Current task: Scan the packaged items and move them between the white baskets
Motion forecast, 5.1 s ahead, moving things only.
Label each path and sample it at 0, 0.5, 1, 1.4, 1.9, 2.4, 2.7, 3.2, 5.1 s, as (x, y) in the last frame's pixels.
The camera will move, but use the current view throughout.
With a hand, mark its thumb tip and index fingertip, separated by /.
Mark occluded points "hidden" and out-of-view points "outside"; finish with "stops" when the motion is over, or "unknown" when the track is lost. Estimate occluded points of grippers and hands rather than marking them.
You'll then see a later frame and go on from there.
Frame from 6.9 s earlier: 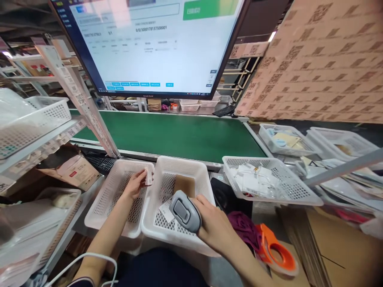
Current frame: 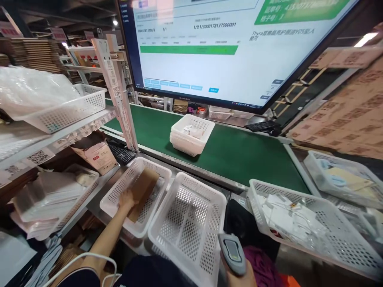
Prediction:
gray handheld barcode scanner: (232, 252) (212, 228) (205, 232) (178, 227) (196, 247) (193, 222) (187, 223) (191, 235) (203, 215)
flat brown cardboard piece: (142, 192) (168, 198) (190, 209) stops
flat packet with barcode label: hidden (134, 193) (134, 194) (170, 204) (188, 224) stops
small clear-wrapped item: hidden hidden (148, 184) (148, 184) (155, 184) (161, 184) (176, 190) (183, 199) hidden
left hand: (139, 198)/(134, 195) (155, 191)/(151, 198) (134, 191)/(134, 189) (167, 195)/(165, 192) (152, 190)/(151, 185) (160, 191)/(159, 178) (175, 201)/(172, 187) (176, 196)/(177, 198) unknown
right hand: (224, 253)/(229, 251) (208, 233)/(212, 233) (205, 242)/(205, 228) (191, 243)/(183, 220) (212, 265)/(198, 248) (200, 236)/(193, 225) (198, 241)/(190, 220) (203, 256)/(195, 232) (207, 225)/(203, 215)

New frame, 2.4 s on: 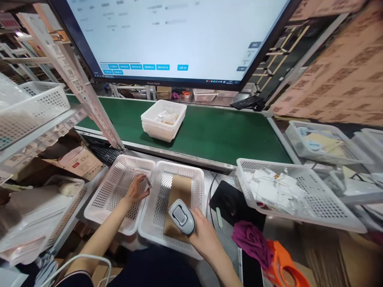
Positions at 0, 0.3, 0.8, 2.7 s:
gray handheld barcode scanner: (182, 216) (176, 220) (181, 230) (190, 209)
small clear-wrapped item: (145, 183) (159, 189) (168, 197) hidden
left hand: (148, 190)/(145, 177) (162, 198)/(158, 183) (163, 193)/(164, 194) unknown
right hand: (190, 230)/(182, 219) (187, 236)/(179, 216) (194, 250)/(184, 226) (194, 219)/(190, 208)

